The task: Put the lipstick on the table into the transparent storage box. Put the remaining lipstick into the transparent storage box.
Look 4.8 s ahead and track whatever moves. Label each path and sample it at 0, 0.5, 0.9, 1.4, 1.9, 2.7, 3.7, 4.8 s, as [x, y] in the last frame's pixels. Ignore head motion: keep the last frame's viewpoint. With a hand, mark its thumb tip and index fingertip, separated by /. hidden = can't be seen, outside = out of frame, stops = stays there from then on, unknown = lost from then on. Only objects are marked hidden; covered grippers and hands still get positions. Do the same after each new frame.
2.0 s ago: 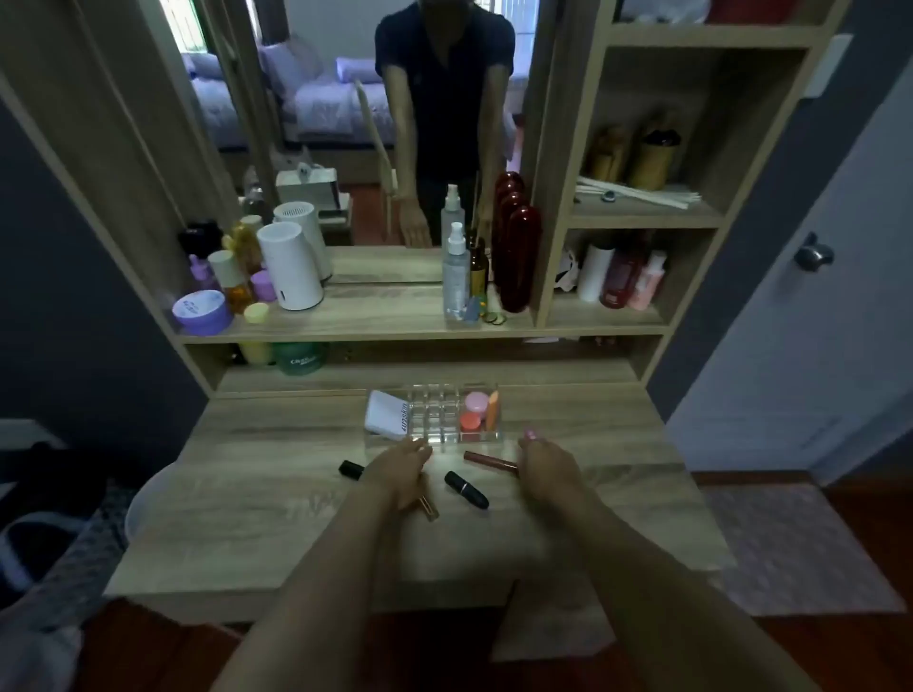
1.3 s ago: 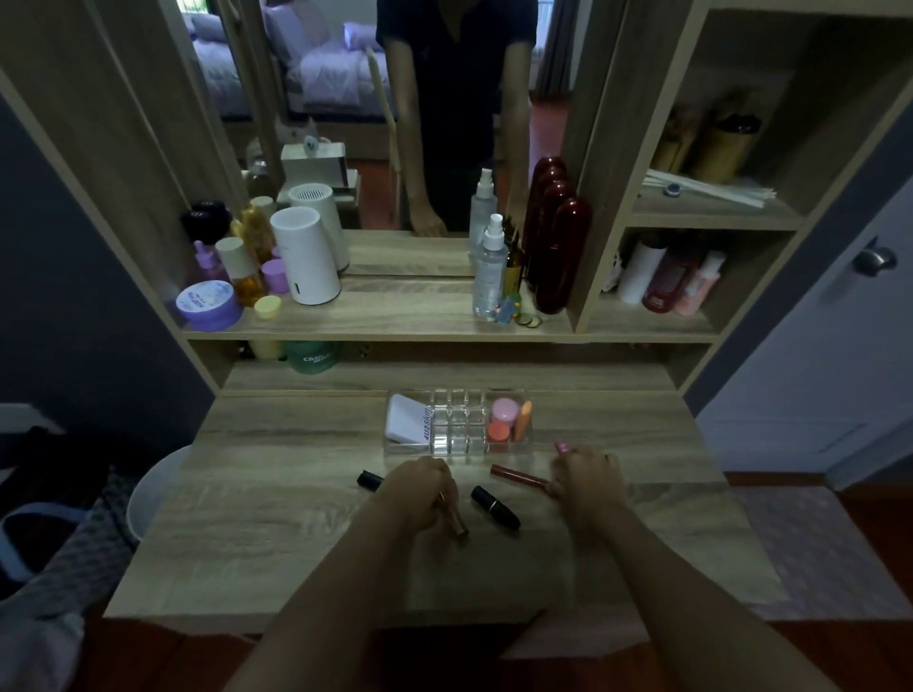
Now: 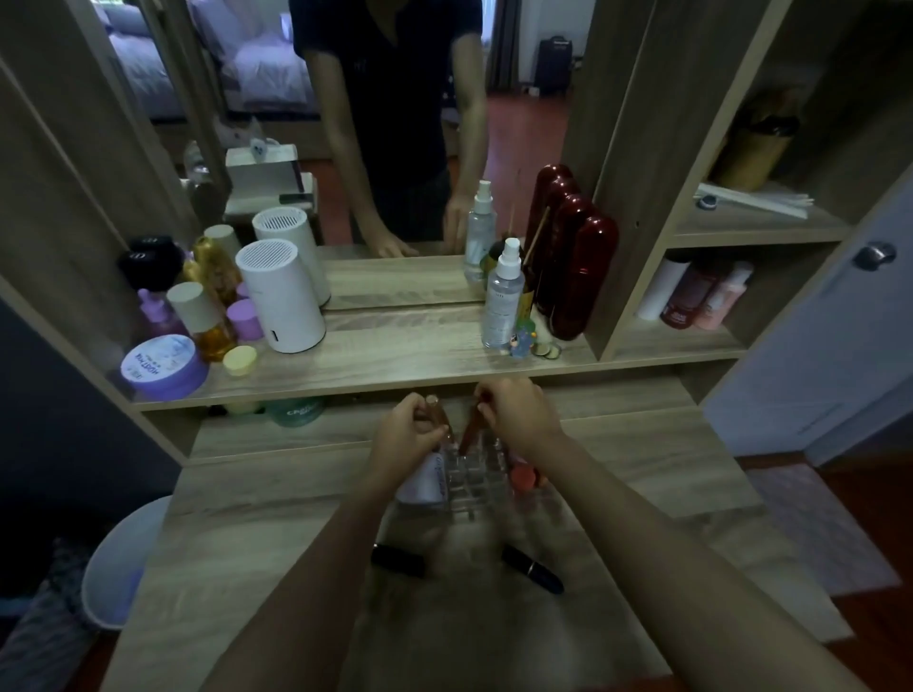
pink lipstick tube: hidden hidden hidden hidden [601, 498] [507, 430] [492, 438] [492, 433]
square black lipstick: [399, 561] [399, 561] [399, 561] [399, 561] [399, 561] [411, 566] [423, 537] [443, 519]
left hand: [444, 429]/[440, 419] [452, 441]/[451, 419] [452, 446]/[452, 424] [455, 441]/[453, 422] [423, 468]/[417, 433] [408, 560]/[425, 534] [412, 552]/[420, 522] [435, 527]/[435, 505]
right hand: [480, 402]/[478, 397] [486, 401]/[481, 393] [476, 423]/[470, 417] [481, 420]/[477, 398] [614, 512]/[620, 513] [518, 418]/[510, 410] [503, 432]/[499, 430] [497, 421]/[491, 388]

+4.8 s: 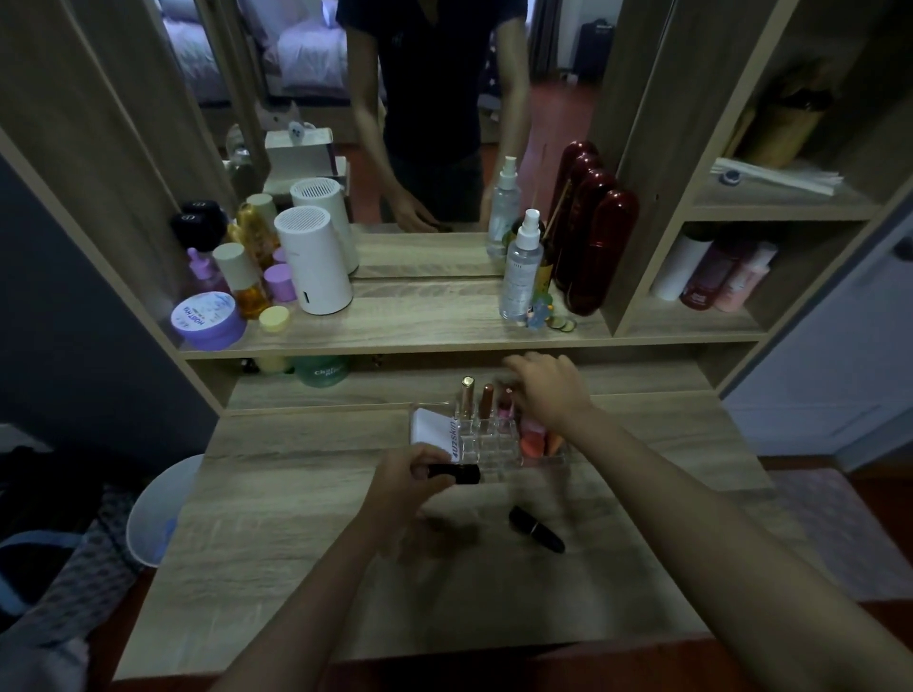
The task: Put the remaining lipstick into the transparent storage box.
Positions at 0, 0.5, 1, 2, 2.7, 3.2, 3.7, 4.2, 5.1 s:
square black lipstick: [454, 474] [450, 408] [461, 423] [465, 425] [466, 426] [485, 427] stops
rounded black lipstick: [536, 529] [529, 524] [530, 508] [489, 416] [494, 425] stops
left hand: [446, 481]/[447, 461] [446, 415]/[436, 393] [464, 428]/[461, 410] [466, 431]/[470, 415] [467, 420]/[462, 414] [470, 401]/[469, 369] [491, 394]/[495, 385] [494, 388]/[499, 379] [492, 396]/[495, 370]
right hand: [510, 388]/[506, 358] [534, 532]/[544, 505] [527, 504]/[535, 495] [503, 417]/[497, 412] [508, 406]/[508, 396] [513, 394]/[506, 390] [512, 392]/[509, 392] [510, 393]/[508, 386] [511, 403]/[510, 372]

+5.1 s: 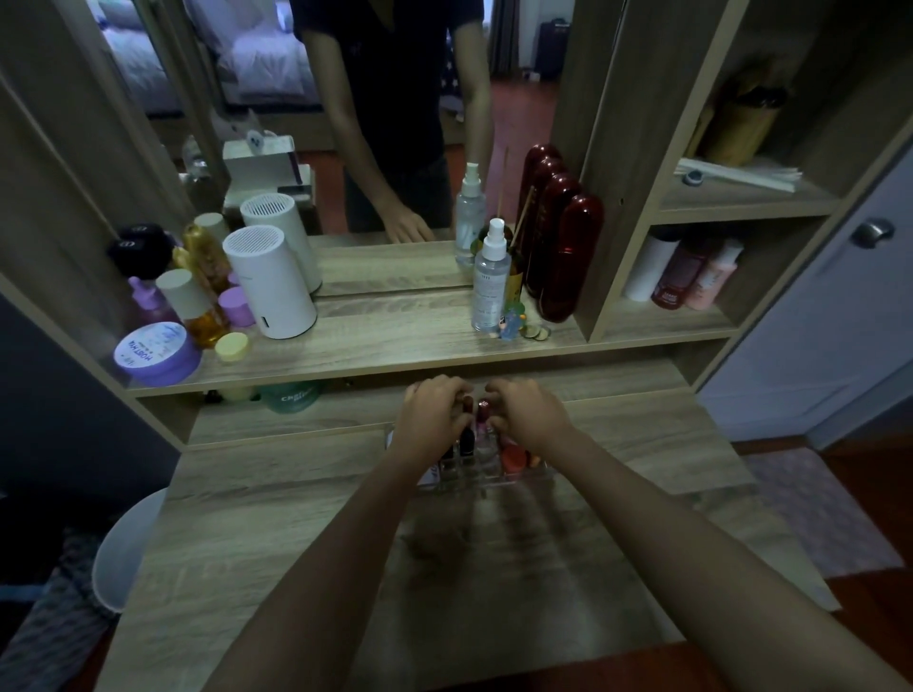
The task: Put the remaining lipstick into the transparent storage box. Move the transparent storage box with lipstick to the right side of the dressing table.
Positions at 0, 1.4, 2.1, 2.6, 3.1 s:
transparent storage box: [469, 458] [466, 455] [511, 449] [593, 441] [631, 435]
left hand: [469, 412]/[470, 385] [389, 484]/[397, 476] [438, 468]/[445, 463] [521, 447]/[524, 441] [558, 455]/[570, 454]
right hand: [489, 418]/[486, 385] [553, 448]/[555, 462] [602, 444]/[602, 448] [685, 445]/[684, 449] [724, 436]/[725, 442]

